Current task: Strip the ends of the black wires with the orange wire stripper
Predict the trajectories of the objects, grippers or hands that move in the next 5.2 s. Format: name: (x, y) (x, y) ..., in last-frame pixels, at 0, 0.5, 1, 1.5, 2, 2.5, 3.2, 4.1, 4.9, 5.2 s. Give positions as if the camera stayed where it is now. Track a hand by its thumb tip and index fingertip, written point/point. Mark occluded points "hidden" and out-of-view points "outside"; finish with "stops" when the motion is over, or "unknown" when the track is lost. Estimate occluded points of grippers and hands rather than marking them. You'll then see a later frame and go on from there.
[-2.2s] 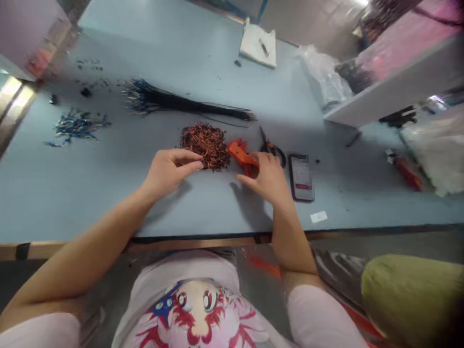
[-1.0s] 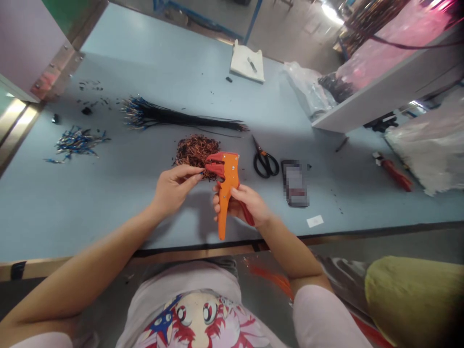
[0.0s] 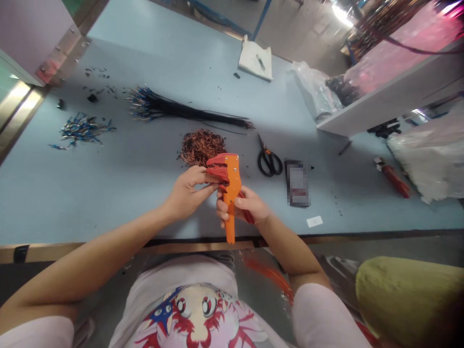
orange wire stripper: (232, 183) (233, 182) (236, 175) (270, 153) (254, 159) (264, 155) (268, 158) stops
left hand: (218, 184)/(224, 185) (221, 185)/(226, 186) (211, 178)/(214, 181) (206, 173)/(208, 174) (206, 173)/(208, 174) (207, 174)/(208, 175) (205, 171)/(207, 171) (213, 186)/(211, 189) (193, 149)/(186, 149) (212, 119)/(209, 115)
right hand: (235, 200)/(219, 196) (228, 206)/(226, 201) (244, 185)/(223, 182) (255, 169)/(259, 161) (250, 170)/(247, 164) (261, 164)/(272, 153) (246, 171)/(247, 170) (220, 187)/(221, 191) (218, 190)/(219, 188) (218, 188)/(220, 186)

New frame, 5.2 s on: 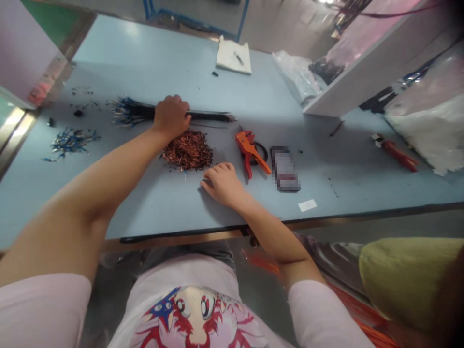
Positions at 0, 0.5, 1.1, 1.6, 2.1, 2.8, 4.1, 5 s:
single black wire with blue tip: hidden hidden hidden hidden (186, 105) (76, 3) (155, 146) (102, 185)
left hand: (189, 117)/(188, 114) (197, 117)/(196, 112) (174, 118)/(177, 119) (180, 121)/(181, 126) (172, 105)/(174, 106) (109, 38)/(111, 39) (134, 149)/(145, 137) (182, 179)/(187, 181)
right hand: (203, 182)/(205, 180) (204, 180)/(206, 177) (210, 132)/(212, 124) (212, 130)/(214, 123) (255, 125)/(251, 125) (195, 130)/(192, 121) (243, 136)/(242, 135) (190, 176)/(189, 178)

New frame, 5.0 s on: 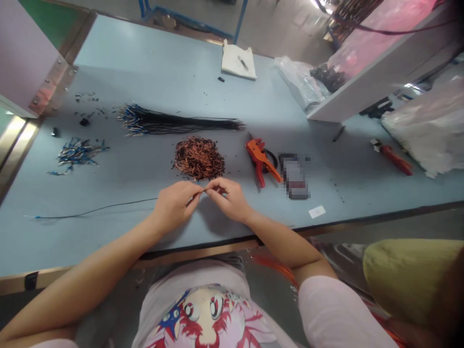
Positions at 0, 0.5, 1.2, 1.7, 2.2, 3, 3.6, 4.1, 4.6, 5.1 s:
orange wire stripper: (260, 157) (255, 154) (233, 162) (215, 175) (211, 181) (209, 181) stops
single black wire with blue tip: (120, 204) (104, 207) (97, 210) (113, 205) (94, 206) (88, 208) (90, 206) stops
left hand: (198, 193)/(202, 193) (187, 182)/(192, 181) (178, 175)/(185, 173) (177, 173)/(180, 174) (168, 167)/(172, 168) (176, 174)/(177, 177) (177, 175)/(179, 177) stops
right hand: (207, 189)/(205, 191) (248, 166)/(264, 155) (240, 168)/(222, 170) (217, 185)/(209, 180) (209, 202)/(205, 190) (212, 196)/(201, 189) (211, 198)/(200, 191) (212, 200)/(200, 192) (209, 207)/(201, 196) (206, 206)/(203, 199)

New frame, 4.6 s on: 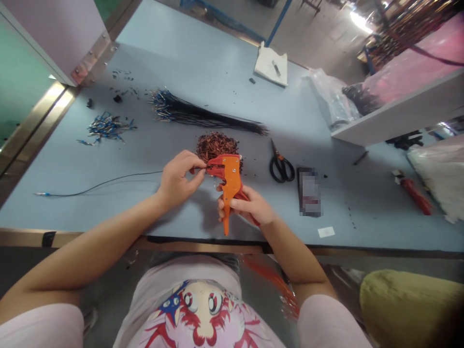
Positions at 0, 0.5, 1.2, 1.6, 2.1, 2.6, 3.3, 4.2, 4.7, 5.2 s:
orange wire stripper: (231, 182) (232, 182) (233, 181) (254, 167) (206, 207) (215, 211) stops
single black wire with blue tip: (120, 178) (119, 177) (120, 173) (112, 167) (132, 167) (150, 171) (121, 163) (134, 172) (144, 168) (113, 209)
left hand: (202, 169)/(205, 170) (201, 169)/(204, 172) (202, 169)/(203, 175) (192, 159)/(193, 164) (208, 177)/(207, 182) (215, 189)/(210, 195) (188, 157)/(189, 160) (214, 194)/(206, 198) (223, 204)/(207, 201) (200, 200)/(194, 212)
right hand: (229, 203)/(220, 191) (226, 202)/(221, 194) (224, 198)/(231, 202) (245, 184)/(239, 179) (216, 207)/(216, 196) (230, 188)/(226, 193) (247, 170)/(237, 170) (223, 157)/(220, 159) (166, 128)/(160, 126) (227, 205)/(225, 199)

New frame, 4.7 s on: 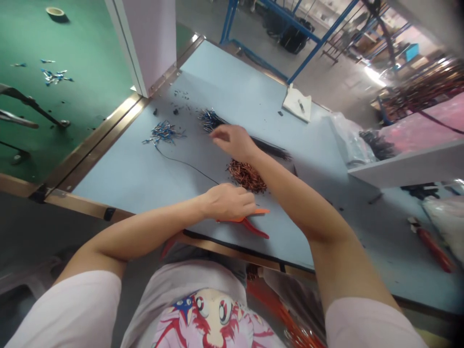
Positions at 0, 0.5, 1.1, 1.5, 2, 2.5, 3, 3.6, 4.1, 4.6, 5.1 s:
orange wire stripper: (245, 218) (245, 218) (233, 214) (295, 184) (275, 188) (264, 196) (268, 198) (267, 198) (271, 197) (239, 209) (236, 208)
single black wire with blue tip: (197, 170) (181, 198) (174, 188) (171, 183) (188, 187) (195, 184) (192, 183) (190, 183) (186, 180) (168, 180) (173, 181)
left hand: (261, 213)/(243, 208) (246, 204)/(239, 214) (171, 119)/(142, 127) (227, 153)/(223, 152) (244, 187)/(242, 190) (249, 184)/(251, 188) (247, 183)/(249, 185) (246, 184)/(248, 187) (241, 177)/(243, 179) (229, 170)/(230, 169) (234, 174)/(235, 173)
right hand: (216, 141)/(209, 138) (255, 216)/(252, 210) (234, 222)/(236, 208) (281, 202)/(270, 191) (270, 207)/(259, 194) (260, 213)/(250, 204) (266, 212)/(253, 209) (266, 215)/(254, 210) (265, 211)/(262, 203) (251, 218)/(249, 202) unknown

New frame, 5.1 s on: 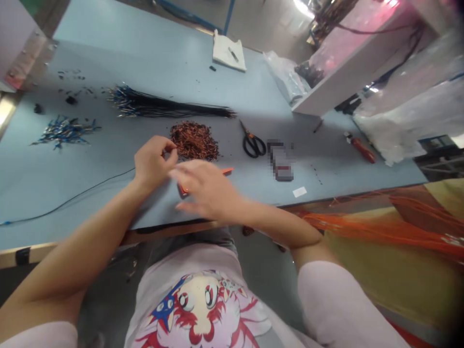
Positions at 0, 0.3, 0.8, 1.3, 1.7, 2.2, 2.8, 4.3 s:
orange wire stripper: (190, 186) (199, 182) (216, 151) (214, 161) (214, 162) (213, 164) (213, 163) (201, 188)
single black wire with blue tip: (93, 187) (94, 188) (102, 176) (101, 171) (102, 175) (103, 174) (105, 173) (125, 168)
left hand: (173, 151)/(174, 150) (177, 151)/(178, 152) (179, 150)/(182, 152) (183, 152)/(185, 153) (184, 154)/(186, 155) (183, 155)/(186, 158) (183, 158)/(185, 162) (198, 171)/(194, 177)

